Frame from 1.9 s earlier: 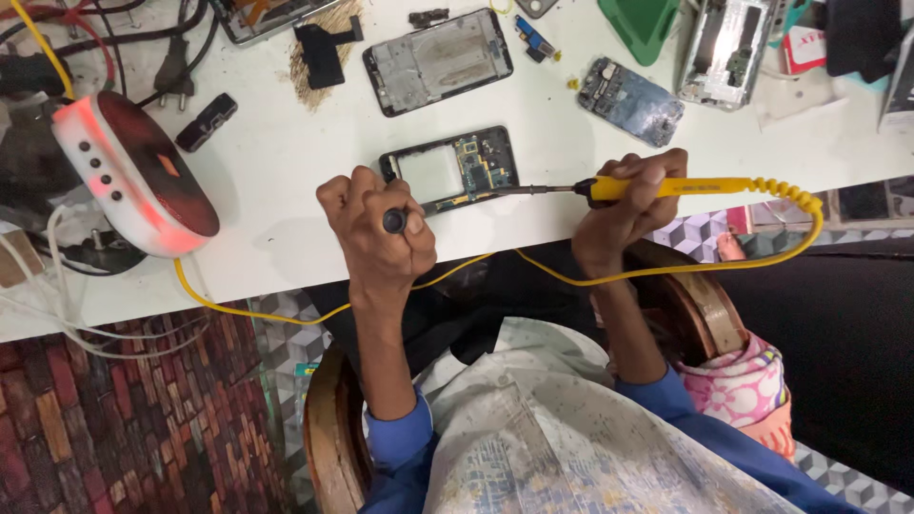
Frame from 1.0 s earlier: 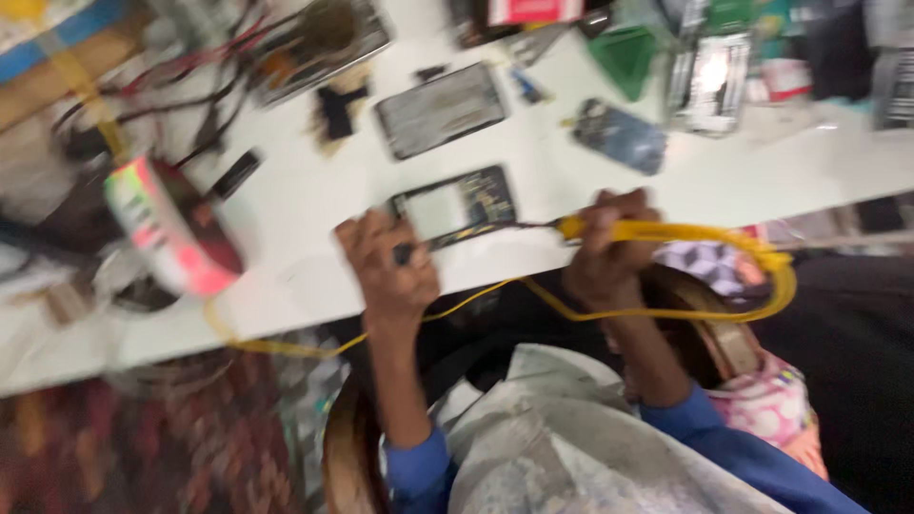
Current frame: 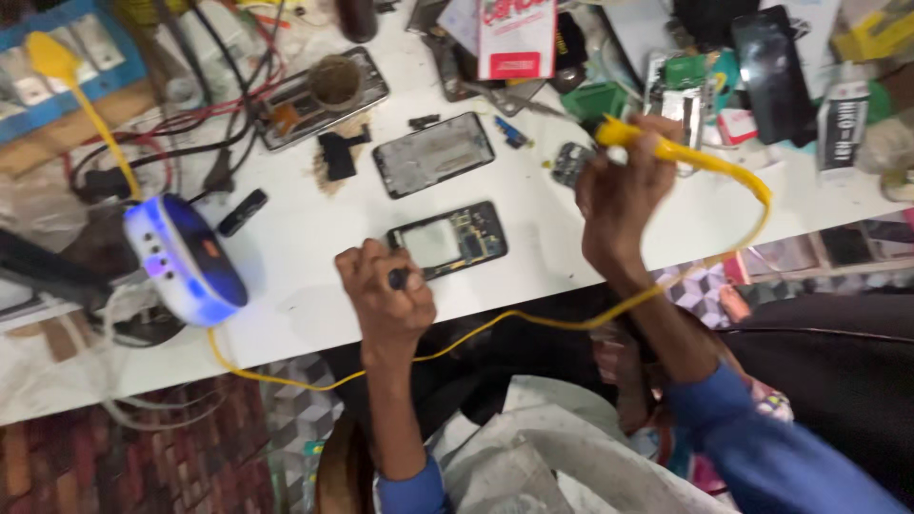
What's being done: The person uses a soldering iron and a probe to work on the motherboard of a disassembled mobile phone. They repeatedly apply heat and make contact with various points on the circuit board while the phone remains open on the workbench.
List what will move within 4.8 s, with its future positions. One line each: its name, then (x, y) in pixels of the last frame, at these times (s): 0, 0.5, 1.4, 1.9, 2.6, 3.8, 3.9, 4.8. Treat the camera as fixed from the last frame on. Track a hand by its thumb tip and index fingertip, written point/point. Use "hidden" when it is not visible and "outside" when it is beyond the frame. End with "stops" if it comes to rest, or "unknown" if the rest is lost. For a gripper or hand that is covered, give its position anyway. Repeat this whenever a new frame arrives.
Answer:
yellow soldering iron: (631, 137) (443, 81) (422, 92) (615, 219) (596, 231) (596, 249) (594, 249) (549, 233)
right hand: (658, 133)/(640, 125) (443, 93)/(435, 71) (422, 100)/(415, 83) (645, 214)/(624, 217) (629, 207)/(614, 220) (618, 233)/(607, 245) (619, 231)/(608, 243) (535, 214)/(538, 228)

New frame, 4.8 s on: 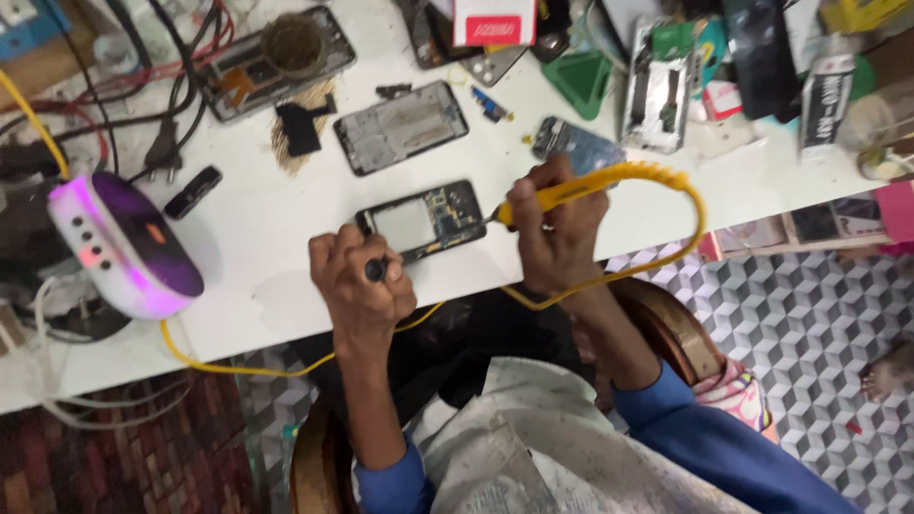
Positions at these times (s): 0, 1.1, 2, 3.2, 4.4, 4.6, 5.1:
yellow soldering iron: (534, 204) (616, 227) (591, 235) (581, 121) (377, 63) (373, 63) (583, 142)
right hand: (519, 184)/(522, 199) (642, 208)/(632, 214) (610, 209)/(598, 222) (597, 128)/(588, 113) (363, 72)/(353, 47) (365, 77)/(356, 50) (605, 140)/(585, 129)

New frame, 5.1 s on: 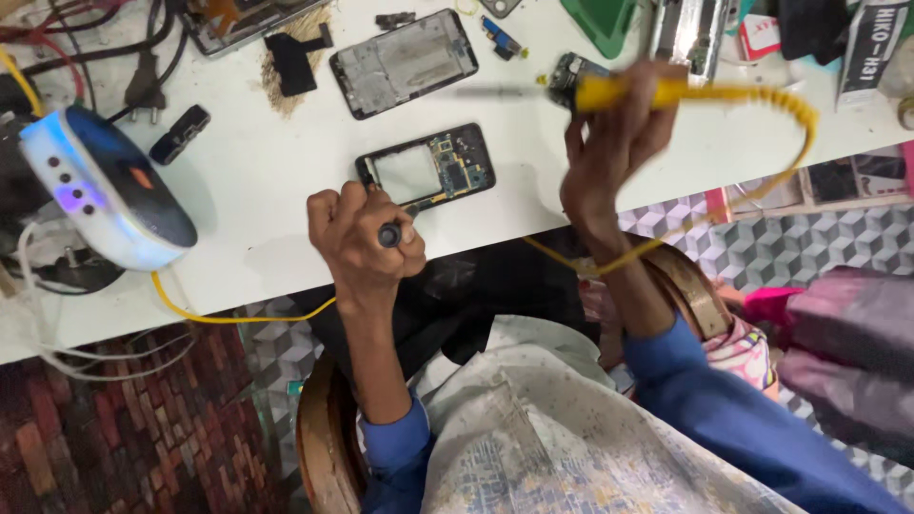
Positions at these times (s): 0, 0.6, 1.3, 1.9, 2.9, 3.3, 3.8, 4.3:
yellow soldering iron: (614, 93) (636, 159) (622, 165) (610, 168) (602, 175) (597, 176) (614, 144) outside
right hand: (640, 91)/(617, 78) (673, 142)/(646, 151) (657, 148)/(630, 156) (646, 147)/(619, 161) (629, 154)/(610, 161) (623, 158)/(603, 163) (636, 133)/(619, 131) outside

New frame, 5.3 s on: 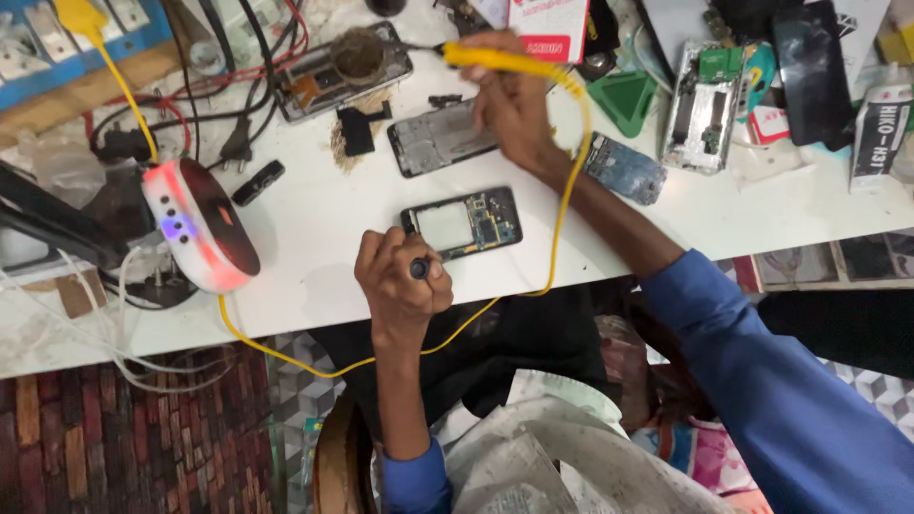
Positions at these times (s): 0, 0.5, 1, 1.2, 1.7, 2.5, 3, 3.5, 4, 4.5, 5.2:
yellow soldering iron: (474, 57) (644, 197) (629, 220) (630, 220) (627, 220) (622, 223) (618, 219) (612, 211) (554, 167) (555, 184) (546, 180)
black-handled probe tool: (421, 267) (412, 271) (417, 277) (418, 273) (420, 274) (415, 270) (421, 271) (427, 274) (424, 279) (425, 270) (404, 280)
left hand: (431, 248)/(423, 251) (422, 248)/(414, 253) (426, 255)/(419, 254) (425, 254)/(421, 254) (433, 251)/(424, 254) (425, 251)/(419, 253) (425, 250)/(421, 254) (434, 250)/(425, 252) (433, 253)/(426, 253) (436, 251)/(428, 254) (417, 259)/(412, 269)
right hand: (476, 60)/(467, 54) (689, 184)/(650, 189) (663, 206)/(638, 216) (657, 206)/(639, 216) (653, 202)/(632, 214) (650, 208)/(630, 220) (649, 202)/(627, 215) (636, 187)/(616, 200) (526, 161)/(538, 164) (531, 179)/(536, 176) (518, 173)/(535, 185)

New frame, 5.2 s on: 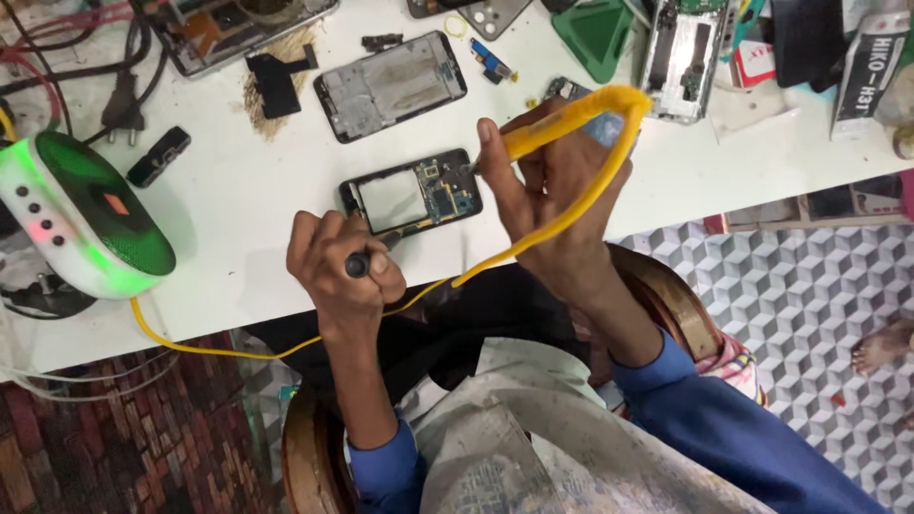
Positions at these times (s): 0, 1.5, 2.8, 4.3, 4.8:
yellow soldering iron: (523, 140) outside (604, 154) (617, 163) (614, 172)
black-handled probe tool: (361, 263) (376, 285) (367, 254) (374, 249) (372, 269)
left hand: (374, 237)/(370, 250) (392, 253)/(383, 259) (379, 228)/(373, 235) (388, 231)/(383, 237) (388, 247)/(378, 249)
right hand: (489, 133)/(510, 148) (382, 13)/outside (632, 131)/(616, 149) (643, 157)/(626, 164) (647, 140)/(630, 158)

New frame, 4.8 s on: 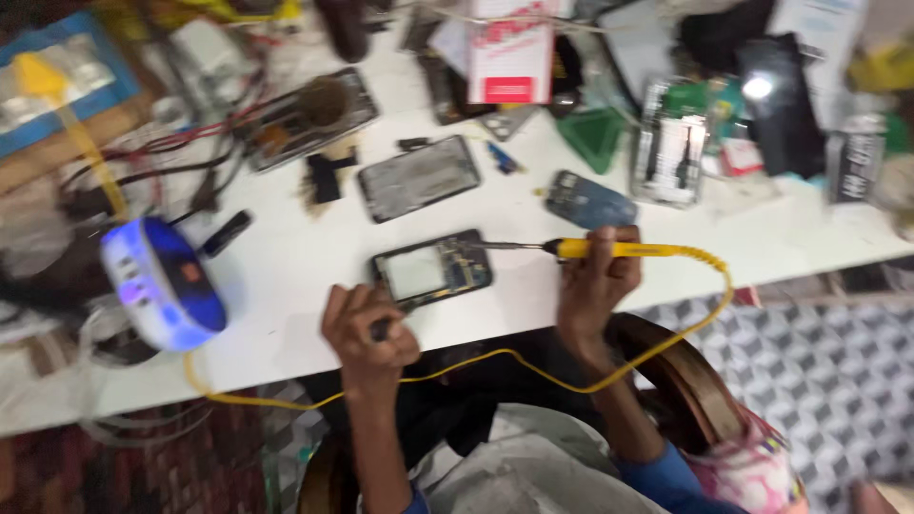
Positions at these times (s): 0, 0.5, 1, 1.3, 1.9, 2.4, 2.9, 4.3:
yellow soldering iron: (588, 248) (605, 249) (603, 246) (600, 252) (588, 231) (580, 238) (600, 228) (597, 237)
black-handled probe tool: (381, 328) (397, 323) (384, 310) (388, 309) (380, 286) (384, 318) (367, 287) (366, 293)
left hand: (396, 309)/(387, 311) (396, 306)/(393, 305) (394, 292)/(395, 303) (400, 294)/(401, 297) (397, 277)/(390, 279) (399, 300)/(396, 318) (386, 276)/(380, 278) (381, 275)/(383, 273)

